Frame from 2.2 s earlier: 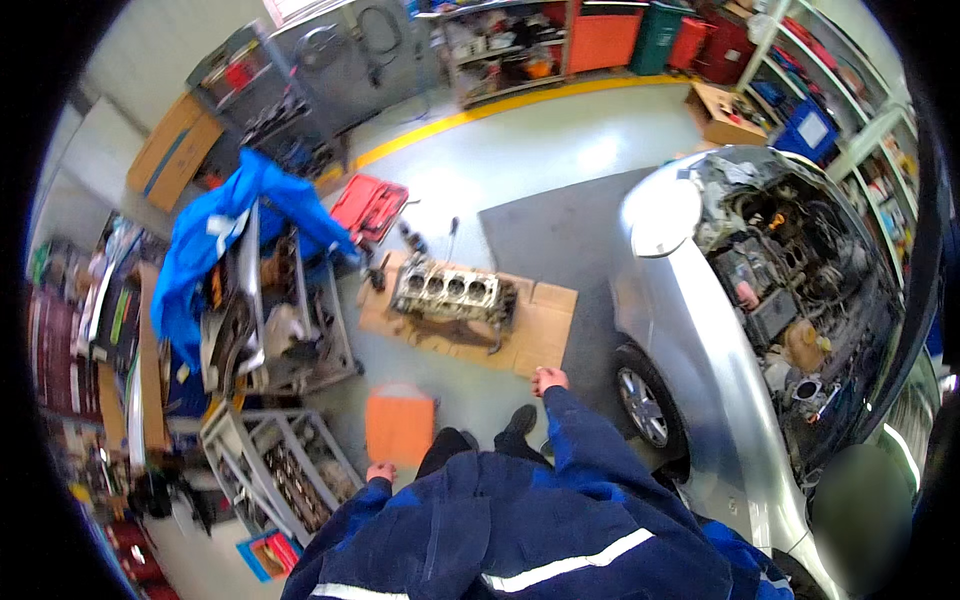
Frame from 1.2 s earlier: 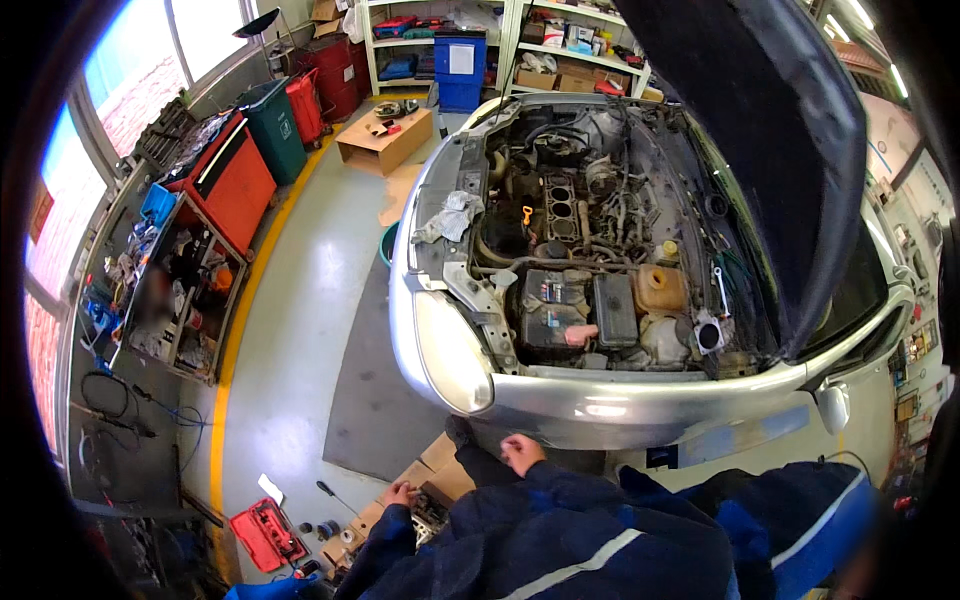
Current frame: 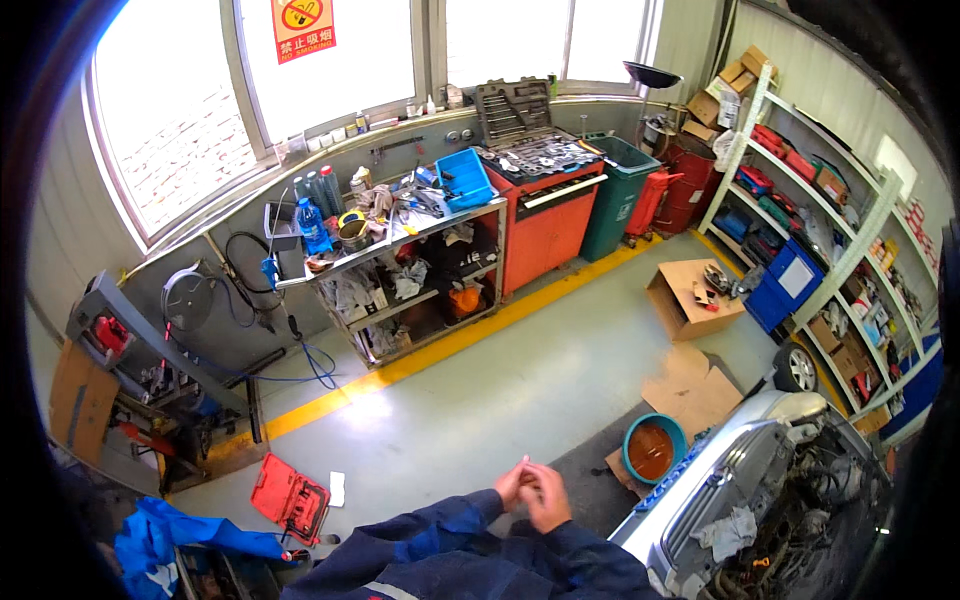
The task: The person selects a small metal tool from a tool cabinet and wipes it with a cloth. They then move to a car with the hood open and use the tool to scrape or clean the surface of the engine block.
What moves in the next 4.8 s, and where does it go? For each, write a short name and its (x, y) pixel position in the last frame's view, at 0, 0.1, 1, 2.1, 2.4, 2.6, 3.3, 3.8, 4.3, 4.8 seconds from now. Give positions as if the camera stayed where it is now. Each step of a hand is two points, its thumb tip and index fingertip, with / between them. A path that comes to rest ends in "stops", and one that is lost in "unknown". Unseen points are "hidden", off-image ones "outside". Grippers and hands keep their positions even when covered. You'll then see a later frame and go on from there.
left hand: (526, 459)/(546, 472) (516, 437)/(544, 448) (511, 295)/(534, 309) (489, 204)/(505, 210) (529, 216)/(530, 220) (546, 222)/(546, 223) (562, 199)/(558, 206) (550, 218)/(549, 224) (542, 231)/(545, 236) (542, 243)/(545, 248)
right hand: (524, 490)/(528, 470) (488, 469)/(491, 440) (507, 286)/(482, 298) (489, 209)/(488, 220) (519, 202)/(520, 211) (536, 203)/(538, 214) (574, 184)/(575, 190) (592, 154)/(592, 152) (587, 159)/(586, 154) (584, 156)/(580, 153)

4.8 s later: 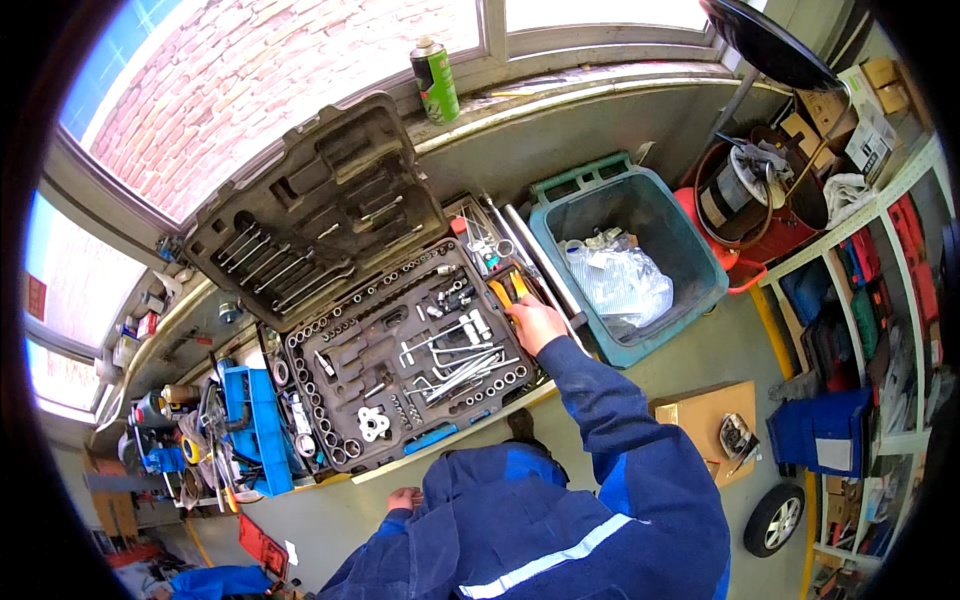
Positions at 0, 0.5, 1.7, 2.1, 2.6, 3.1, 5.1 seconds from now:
small flat metal blade: hidden hidden (508, 316) (488, 322) (420, 362) (394, 540) outside
left hand: (410, 488)/(417, 490) (410, 496)/(416, 497) (421, 498)/(427, 499) (436, 517)/(443, 515) (472, 545)/(479, 543) (424, 556)/(432, 549) outside
right hand: (519, 323)/(511, 311) (511, 309)/(509, 303) (510, 332)/(518, 322) (493, 342)/(495, 334) (436, 375)/(433, 369) (403, 542)/(404, 539) (294, 459)/(285, 439)

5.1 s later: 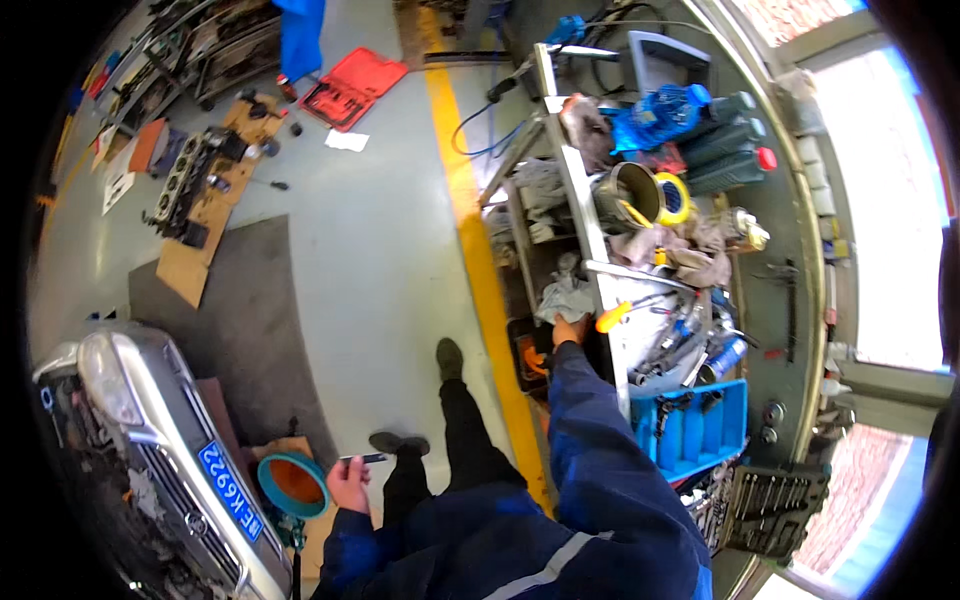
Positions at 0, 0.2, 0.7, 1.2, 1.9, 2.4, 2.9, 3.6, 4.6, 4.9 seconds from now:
small flat metal blade: (367, 457) (350, 466) (388, 397) (354, 350) (335, 290) (391, 314) (402, 291) (402, 303) (410, 279) (415, 230)
large dirty striped cloth: hidden hidden hidden hidden hidden (610, 257) (610, 257) (622, 268) (543, 283) (443, 219)
left hand: (355, 456)/(361, 464) (343, 461)/(347, 468) (378, 394)/(378, 405) (340, 346)/(344, 362) (326, 285)/(327, 300) (379, 312)/(380, 322) (394, 287)/(393, 297) (393, 297)/(390, 307) (402, 273)/(403, 284) (407, 224)/(401, 238)
right hand: (559, 314)/(589, 310) (536, 332)/(555, 326) (510, 361)/(504, 357) (488, 267)/(484, 273) (496, 279)/(497, 278) (509, 268)/(521, 272) (492, 246)/(498, 244) (612, 261)/(617, 265) (564, 294)/(565, 287) (486, 240)/(482, 230)

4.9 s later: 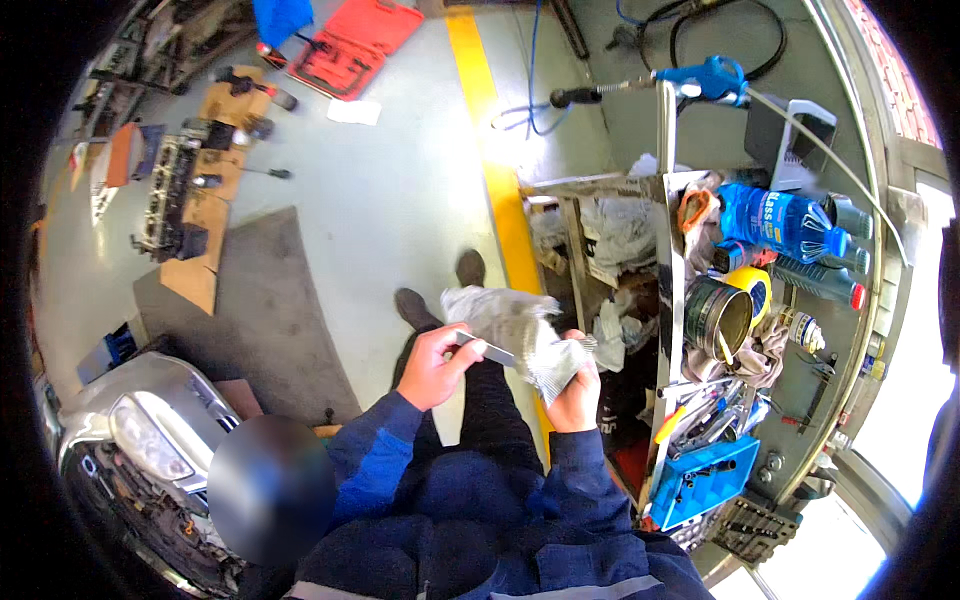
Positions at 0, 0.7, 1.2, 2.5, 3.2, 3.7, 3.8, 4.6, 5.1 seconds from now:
small flat metal blade: (489, 351) (259, 428) (255, 515) outside (645, 523) (767, 513) (774, 501) (712, 484) (483, 573)
large dirty striped cloth: (521, 328) (323, 409) (320, 504) (332, 537) (574, 400) (604, 452) (579, 470) (695, 386) (695, 386)
small striped cloth scrap: hidden hidden hidden hidden hidden (740, 474) (738, 508) (691, 488) (513, 571)
left hand: (479, 346)/(472, 358) (299, 461)/(283, 441) (282, 564)/(277, 555) outside (639, 539)/(628, 523) (775, 506)/(766, 497) (786, 499)/(780, 488) (724, 478)/(719, 471) (496, 578)/(507, 561)
right hand: (568, 351)/(565, 338) (289, 436)/(278, 429) (269, 519)/(264, 512) outside (664, 493)/(656, 491) (743, 498)/(743, 492) (746, 530)/(746, 522) (717, 478)/(718, 467) (555, 549)/(512, 553)

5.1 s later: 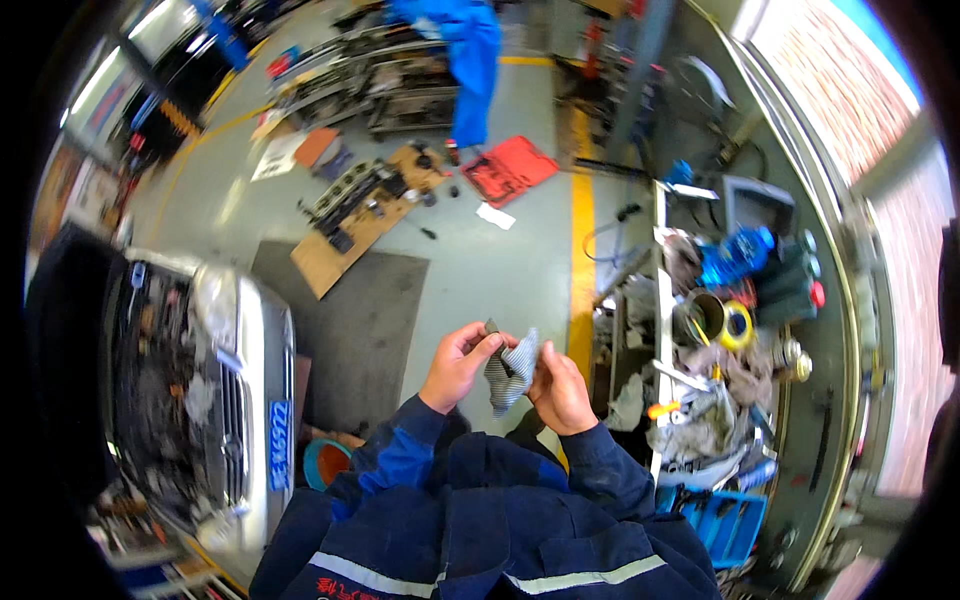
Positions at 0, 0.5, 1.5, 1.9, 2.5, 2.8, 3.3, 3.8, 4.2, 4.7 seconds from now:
small flat metal blade: (495, 336) (292, 376) (199, 390) (186, 395) (170, 392) (171, 388) (174, 405) (174, 405) (176, 394) (174, 394)
small striped cloth scrap: (510, 371) (316, 404) (203, 396) (191, 397) (176, 390) (180, 389) (177, 397) stops
left hand: (502, 340)/(513, 344) (295, 377)/(302, 384) (194, 393)/(197, 395) (188, 392)/(190, 396) (176, 391)/(177, 393) (175, 391)/(175, 391) (175, 406)/(174, 414) stops
right hand: (549, 346)/(518, 348) (324, 390)/(323, 380) (203, 387)/(203, 384) (190, 390)/(191, 387) (176, 390)/(177, 387) (176, 384)/(178, 385) (170, 383)/(176, 389) (176, 393)/(178, 393) stops

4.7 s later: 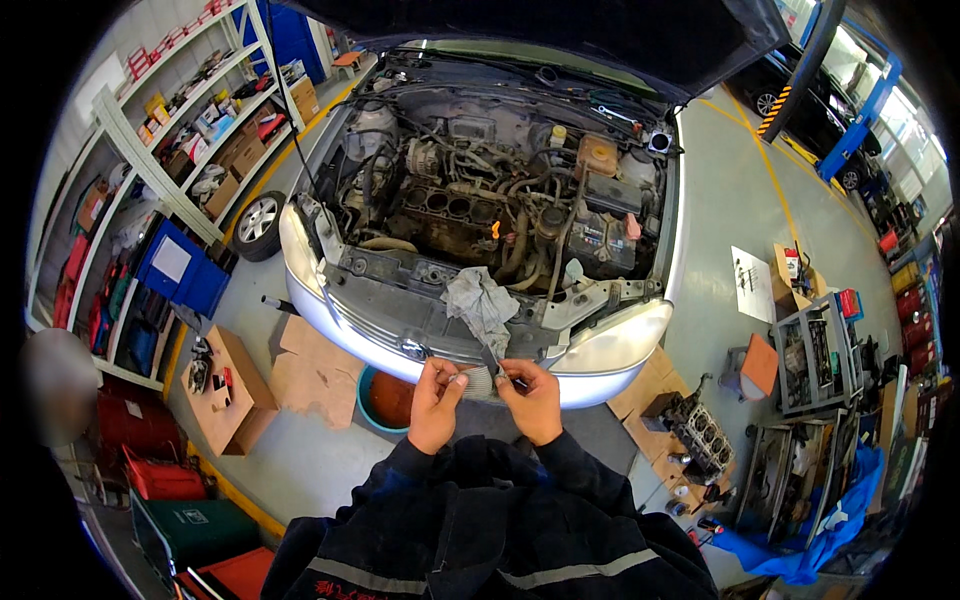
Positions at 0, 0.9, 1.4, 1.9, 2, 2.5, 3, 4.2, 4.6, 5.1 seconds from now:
small flat metal blade: (490, 363) (480, 364) (495, 369) (466, 364) (462, 361) (465, 360) (413, 351) (482, 213) (485, 204) (477, 197)
small striped cloth scrap: (475, 381) (458, 391) (472, 380) (474, 386) (472, 395) (468, 384) (437, 388) (475, 295) stops
left hand: (461, 379)/(454, 375) (462, 380)/(452, 375) (471, 381)/(463, 374) (475, 391)/(467, 382) (469, 390)/(461, 382) (455, 390)/(451, 381) (381, 364)/(414, 364) (382, 254)/(379, 251) stops
right hand: (497, 382)/(501, 365) (491, 392)/(494, 376) (502, 383)/(502, 372) (480, 384)/(481, 369) (478, 391)/(477, 373) (461, 389)/(461, 377) (417, 372)/(415, 359) (483, 211)/(492, 212) (481, 206)/(487, 207) (477, 199)/(483, 197)

